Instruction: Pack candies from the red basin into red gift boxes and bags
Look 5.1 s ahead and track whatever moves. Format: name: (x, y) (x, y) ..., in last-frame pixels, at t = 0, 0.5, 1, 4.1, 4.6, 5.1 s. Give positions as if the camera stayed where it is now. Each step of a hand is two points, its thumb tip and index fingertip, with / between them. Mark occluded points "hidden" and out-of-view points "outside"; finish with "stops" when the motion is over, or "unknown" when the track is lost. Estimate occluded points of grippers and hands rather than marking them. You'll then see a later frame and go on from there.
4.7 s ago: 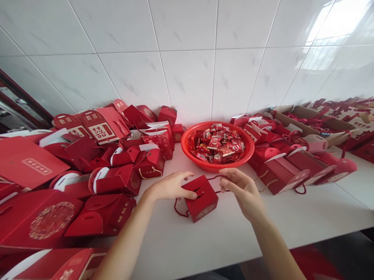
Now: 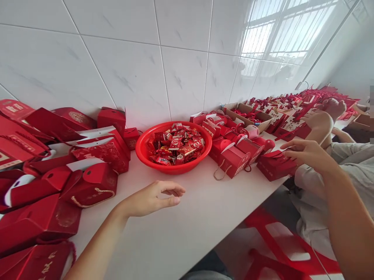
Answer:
left hand: (183, 200)/(185, 195) (179, 204)/(185, 195) (165, 191)/(171, 183) unknown

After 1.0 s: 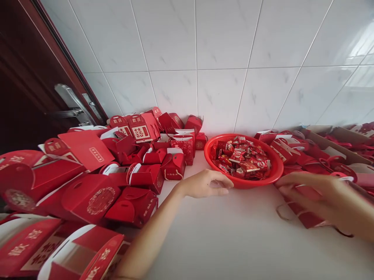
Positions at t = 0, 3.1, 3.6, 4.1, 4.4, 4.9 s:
right hand: (282, 188)/(277, 188) (229, 183)/(225, 190) (226, 201)/(227, 192) (230, 198)/(231, 197) (223, 207)/(224, 199) (229, 203)/(226, 215)

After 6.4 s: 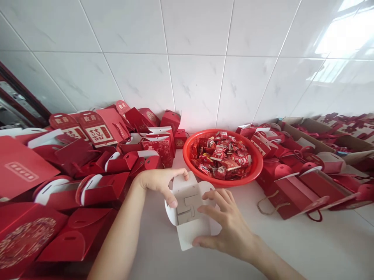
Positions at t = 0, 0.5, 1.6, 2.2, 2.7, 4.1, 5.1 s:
bunch of beige and red candy packets: hidden hidden (235, 143) (234, 144) (235, 144) (222, 149) (220, 142)
left hand: (176, 211)/(186, 183) (189, 197)/(197, 182) (211, 160)/(210, 151) (208, 138)/(206, 145) (202, 135)/(200, 143) (206, 145)/(211, 146) (216, 145)/(216, 143)
right hand: (192, 243)/(198, 212) (212, 185)/(210, 179) (232, 147)/(228, 147) (231, 148)/(227, 145) (234, 149)/(226, 142) (223, 153)/(215, 148) (223, 151)/(219, 141)

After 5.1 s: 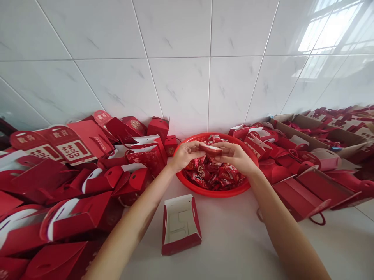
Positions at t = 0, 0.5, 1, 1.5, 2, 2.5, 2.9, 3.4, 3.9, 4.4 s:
bunch of beige and red candy packets: (210, 149) (209, 156) (210, 151) (207, 161) (222, 145) (232, 144) (230, 145) (223, 148) stops
left hand: (207, 153)/(206, 150) (203, 150)/(206, 146) (209, 158)/(208, 149) (210, 154)/(210, 153) (214, 149)/(214, 144) (214, 160)/(218, 157) (208, 152)/(212, 147) (214, 153)/(214, 148) (215, 146)/(215, 147) (212, 149)/(214, 150)
right hand: (215, 159)/(210, 147) (211, 158)/(209, 150) (212, 153)/(212, 150) (211, 154)/(213, 154) (222, 139)/(220, 141) (231, 136)/(233, 139) (228, 139)/(228, 140) (220, 144)/(219, 143) stops

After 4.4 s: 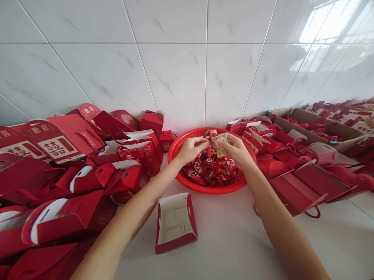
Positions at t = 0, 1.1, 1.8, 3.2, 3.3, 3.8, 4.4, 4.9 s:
bunch of beige and red candy packets: (220, 145) (228, 142) (226, 144) stops
left hand: (209, 145)/(211, 145) (203, 138)/(198, 147) (201, 150)/(206, 145) (193, 172)/(202, 164) (191, 165)/(201, 158) (200, 170)/(211, 168) (209, 174)/(210, 175) (203, 145)/(201, 151)
right hand: (215, 140)/(216, 141) (225, 134)/(224, 135) (220, 136)/(220, 138) stops

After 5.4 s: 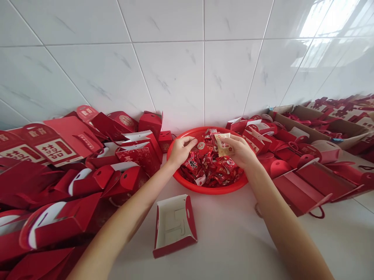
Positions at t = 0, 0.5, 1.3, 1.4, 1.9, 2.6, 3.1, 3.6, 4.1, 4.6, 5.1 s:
red gift box with rounded flaps and white interior: (175, 226) (175, 226) (175, 226) (175, 226) (175, 226) (175, 226) (175, 226) (175, 226) (175, 226) (175, 226) (179, 233)
bunch of beige and red candy packets: (223, 144) (224, 143) (228, 143) (227, 143) (228, 142) (228, 143) (228, 143) (226, 144) (213, 152) (202, 173) (181, 202)
left hand: (199, 140)/(199, 143) (205, 147)/(209, 146) (208, 165)/(203, 166) (206, 161)/(204, 161) (194, 152)/(199, 144) (184, 174)/(190, 174) (200, 159)/(199, 157) (200, 149)/(199, 143) (196, 161)/(193, 150) (170, 208)/(169, 212) (157, 245)/(168, 224)
right hand: (218, 137)/(215, 137) (220, 135)/(219, 136) (221, 134)/(221, 136) (219, 135)/(220, 136) (221, 134)/(221, 134) (221, 134)/(221, 135) (220, 134)/(220, 134) (219, 137)/(219, 136) (204, 147)/(205, 144) (192, 172)/(194, 163) (174, 218)/(177, 203)

